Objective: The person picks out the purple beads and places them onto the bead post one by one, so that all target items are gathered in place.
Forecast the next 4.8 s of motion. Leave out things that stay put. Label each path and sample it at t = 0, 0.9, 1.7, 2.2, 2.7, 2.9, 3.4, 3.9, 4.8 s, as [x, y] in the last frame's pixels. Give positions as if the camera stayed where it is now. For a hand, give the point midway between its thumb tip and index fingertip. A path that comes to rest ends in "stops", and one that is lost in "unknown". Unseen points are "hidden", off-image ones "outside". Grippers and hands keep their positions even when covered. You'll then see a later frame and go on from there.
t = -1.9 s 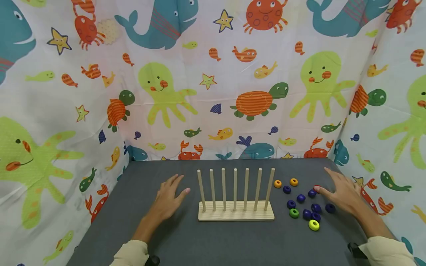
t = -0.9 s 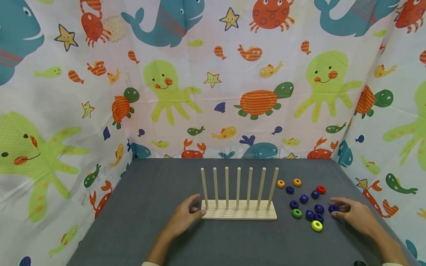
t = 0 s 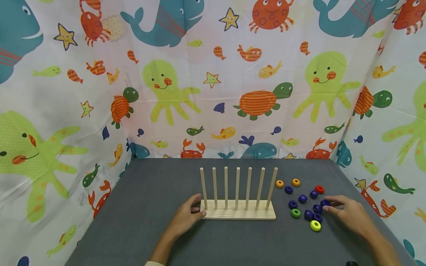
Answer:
purple bead: [326, 204] [305, 194] [288, 188] [283, 185] [272, 182] [266, 181] [251, 178] [237, 178] [217, 176]
right hand: [322, 202] [302, 193] [287, 187] [282, 186] [273, 183] [267, 182] [253, 179] [239, 178] [219, 176]

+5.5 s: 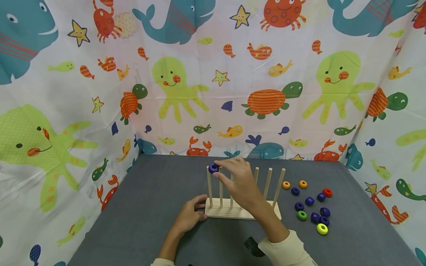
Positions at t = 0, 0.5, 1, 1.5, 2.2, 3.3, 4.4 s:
purple bead: [214, 168] [209, 167] [208, 166] [211, 205] stops
right hand: [216, 168] [212, 167] [211, 166] [214, 166] [240, 170] [288, 179] [313, 186]

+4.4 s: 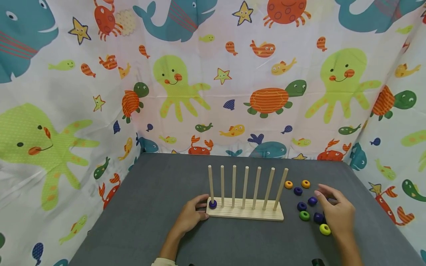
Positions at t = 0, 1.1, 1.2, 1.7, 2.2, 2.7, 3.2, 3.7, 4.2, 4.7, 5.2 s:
purple bead: [329, 213] [329, 213] [329, 213] [328, 212] [331, 211] [334, 205] [327, 202] [320, 197] [312, 194] [309, 187] [305, 176]
right hand: [317, 186] [329, 201] [329, 202] [327, 205] [328, 205] [329, 200] [325, 199] [319, 194] [311, 191] [309, 184] [307, 175]

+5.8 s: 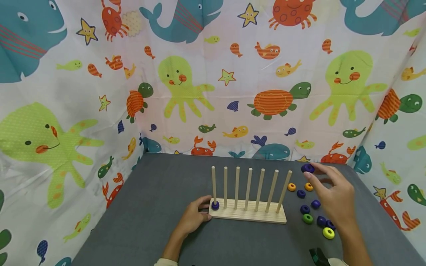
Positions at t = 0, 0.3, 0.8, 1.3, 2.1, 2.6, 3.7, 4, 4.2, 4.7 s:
purple bead: [308, 168] [302, 166] [287, 164] [263, 165] [231, 168] [221, 168] [214, 166] [214, 167] [214, 167] [215, 202]
right hand: [308, 168] [303, 165] [289, 164] [266, 166] [234, 169] [224, 168] [216, 166] [216, 166] [216, 166] [221, 165]

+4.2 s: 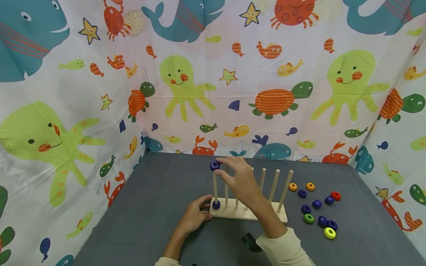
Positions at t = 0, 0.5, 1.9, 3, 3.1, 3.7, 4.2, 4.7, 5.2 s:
purple bead: [215, 166] [216, 201] stops
right hand: [217, 166] [222, 165] [281, 182] [312, 195] [314, 197] [318, 205] [318, 213] [319, 216] [319, 209]

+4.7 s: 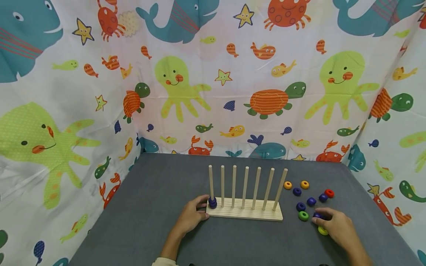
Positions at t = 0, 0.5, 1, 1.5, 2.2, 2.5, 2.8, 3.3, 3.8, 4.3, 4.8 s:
purple bead: [317, 216] [318, 212] [315, 209] [314, 205] [307, 189] [305, 178] [301, 169] [284, 163] [264, 164] [238, 167] [225, 165]
right hand: [313, 213] [313, 207] [311, 206] [309, 203] [305, 187] [302, 177] [300, 169] [284, 164] [266, 165] [241, 168] [227, 166]

